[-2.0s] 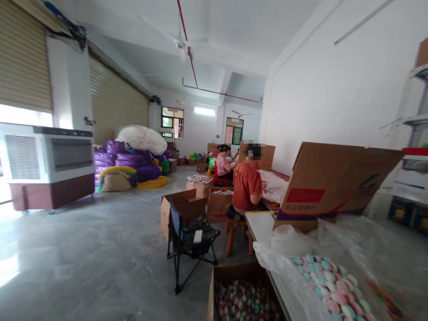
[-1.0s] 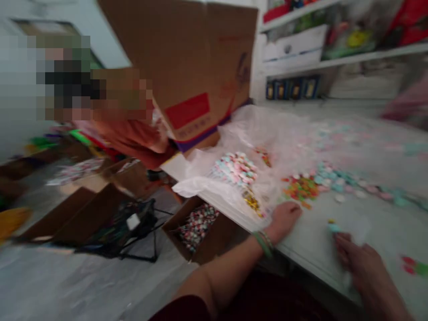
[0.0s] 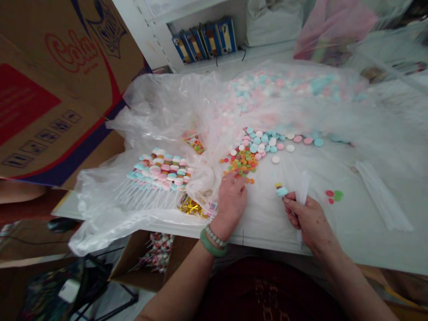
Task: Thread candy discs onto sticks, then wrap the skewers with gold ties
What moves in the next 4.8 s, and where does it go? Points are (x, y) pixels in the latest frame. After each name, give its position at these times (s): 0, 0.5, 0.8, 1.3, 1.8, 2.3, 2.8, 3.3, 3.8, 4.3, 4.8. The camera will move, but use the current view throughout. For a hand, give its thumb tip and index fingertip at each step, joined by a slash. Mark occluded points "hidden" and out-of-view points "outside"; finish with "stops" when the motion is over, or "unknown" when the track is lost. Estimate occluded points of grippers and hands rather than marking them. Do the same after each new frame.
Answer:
bundle of white sticks: (302, 198) (341, 188) (365, 196) (326, 193) (323, 187) (325, 186) (322, 187) (286, 200) (281, 202) (282, 200) (279, 197)
skewer with blue disc and gummies: (282, 191) (312, 178) (330, 178) (305, 178) (306, 175) (307, 175) (303, 176) (271, 198) (267, 200) stops
white candy disc: (276, 160) (276, 160) (276, 160) (276, 160) (276, 160) (268, 166) (260, 172) (252, 178) (248, 182) (254, 182) (262, 184)
left hand: (242, 185)/(247, 180) (267, 178)/(266, 181) (316, 188)/(316, 191) (275, 164)/(277, 163) (290, 148)/(294, 146) (285, 173)/(285, 174) (279, 180)/(284, 175) (252, 176)/(253, 171) (251, 178)/(252, 176) (256, 181)/(261, 178) (262, 183)/(268, 184)
right hand: (283, 199)/(287, 201) (311, 187)/(313, 191) (330, 188)/(330, 192) (304, 184)/(306, 189) (306, 181)/(308, 186) (306, 182)/(307, 185) (303, 183)/(305, 187) (278, 205)/(275, 206) (275, 209)/(271, 211) stops

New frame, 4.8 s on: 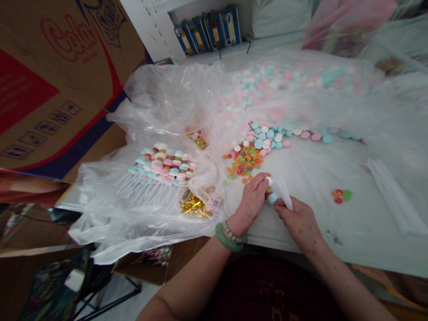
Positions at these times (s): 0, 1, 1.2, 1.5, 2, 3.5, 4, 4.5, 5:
bundle of white sticks: (285, 194) (278, 188) (291, 186) (301, 190) (294, 189) (286, 194) (283, 192) (283, 188) (292, 202)
skewer with blue disc and gummies: (272, 197) (268, 191) (274, 190) (282, 190) (277, 192) (271, 196) (267, 196) (267, 192) (272, 195)
white candy disc: (269, 181) (264, 185) (266, 183) (277, 180) (273, 182) (261, 188) (261, 188) (262, 187) (270, 187)
orange gummy candy: hidden hidden (251, 179) (251, 179) hidden hidden (257, 183) (260, 182) (262, 181)
left hand: (268, 180)/(273, 181) (266, 182)/(270, 188) (260, 177)/(267, 182) (246, 183)/(246, 183) (256, 182)/(257, 185) (259, 178)/(258, 185) (258, 176)/(258, 185) (265, 177)/(260, 185) (269, 183)/(271, 175)
right hand: (278, 205)/(276, 209) (271, 197)/(269, 200) (277, 196)/(277, 199) (284, 198)/(287, 199) (281, 199)/(283, 202) (277, 203)/(277, 209) (273, 204)/(274, 210) (270, 200)/(271, 205) (275, 201)/(281, 205)

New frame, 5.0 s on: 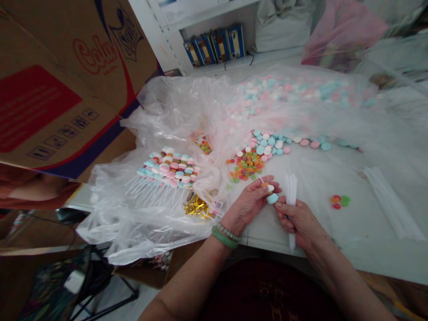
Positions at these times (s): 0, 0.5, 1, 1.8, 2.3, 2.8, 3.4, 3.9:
bundle of white sticks: (292, 205) (290, 205) (285, 198) (316, 203) (322, 199) (314, 203) (309, 199) (310, 197)
skewer with blue disc and gummies: (272, 198) (271, 198) (268, 201) (299, 189) (302, 187) (294, 191) (290, 190) (290, 190)
white candy disc: (270, 189) (268, 189) (264, 194) (298, 180) (301, 177) (292, 181) (287, 181) (287, 181)
orange gummy candy: (263, 185) (266, 184) (263, 189) (297, 174) (300, 173) (290, 177) (286, 176) (285, 176)
pink candy disc: hidden hidden hidden hidden hidden (264, 200) (253, 192) (244, 185)
left hand: (269, 187)/(272, 180) (263, 179)/(273, 182) (261, 180)/(269, 186) (286, 156)/(290, 150) (265, 205)/(272, 201) (255, 203)/(256, 193) (267, 205)/(267, 196) (248, 190)/(248, 186)
right hand: (275, 204)/(280, 208) (272, 204)/(277, 210) (271, 208)/(274, 212) (297, 194)/(300, 199) (300, 194)/(304, 197) (293, 199)/(298, 199) stops

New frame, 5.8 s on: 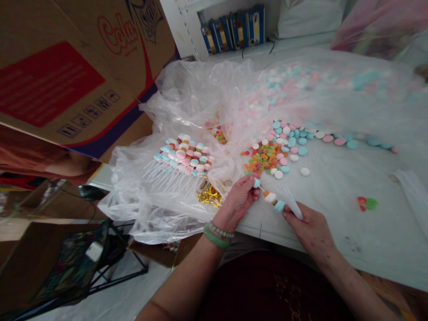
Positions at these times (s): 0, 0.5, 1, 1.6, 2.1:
bundle of white sticks: (291, 202) (290, 203) (288, 199) (287, 198) (300, 196)
blue candy disc: (257, 183) (262, 186) (263, 187) (264, 188) (265, 181)
left hand: (257, 178)/(260, 179) (261, 181)/(265, 181) (267, 187)/(273, 189) (262, 182)/(268, 184) (254, 181)/(268, 183)

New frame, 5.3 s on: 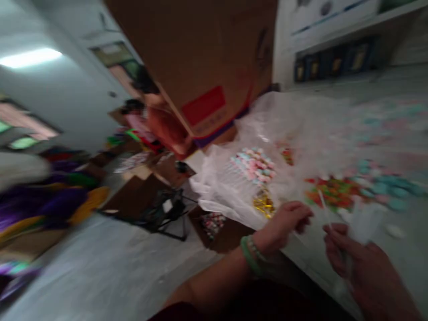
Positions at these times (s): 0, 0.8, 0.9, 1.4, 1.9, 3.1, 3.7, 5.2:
bundle of white sticks: hidden (423, 270) (427, 270) (427, 270) outside outside outside (362, 247)
single white stick: hidden (389, 250) (390, 249) (389, 242) (404, 256) (406, 254) (408, 250) (336, 238)
white candy disc: hidden hidden (353, 227) (353, 227) (349, 227) (339, 231) hidden (326, 213)
left hand: (310, 212)/(310, 219) (363, 229)/(370, 224) (346, 218)/(354, 211) (320, 213)/(329, 213) (351, 232)/(351, 227) (349, 238)/(350, 233) (361, 255)/(376, 251) (328, 210)/(329, 208)

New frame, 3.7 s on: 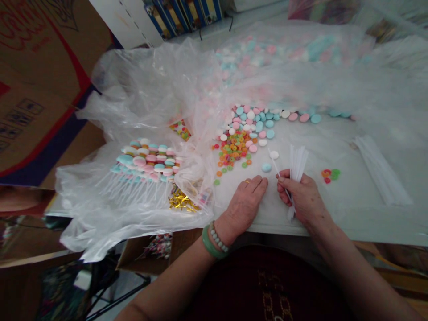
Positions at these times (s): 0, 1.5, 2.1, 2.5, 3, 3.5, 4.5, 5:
bundle of white sticks: (296, 175) (259, 186) (259, 187) (259, 186) (260, 184) (255, 183) hidden hidden
single white stick: (278, 171) (244, 192) (244, 191) (248, 192) (248, 192) (246, 193) hidden hidden
white candy disc: hidden (229, 178) (228, 178) (234, 179) (233, 181) (237, 182) hidden hidden
left hand: (261, 193)/(267, 182) (227, 174)/(229, 171) (226, 175)/(228, 172) (232, 177)/(237, 174) (228, 174)/(236, 174) (236, 178)/(239, 179) (217, 183)/(224, 182) unknown
right hand: (278, 178)/(279, 178) (252, 200)/(250, 200) (252, 200)/(251, 200) (253, 198)/(251, 199) (253, 198)/(252, 199) (248, 195)/(247, 196) unknown

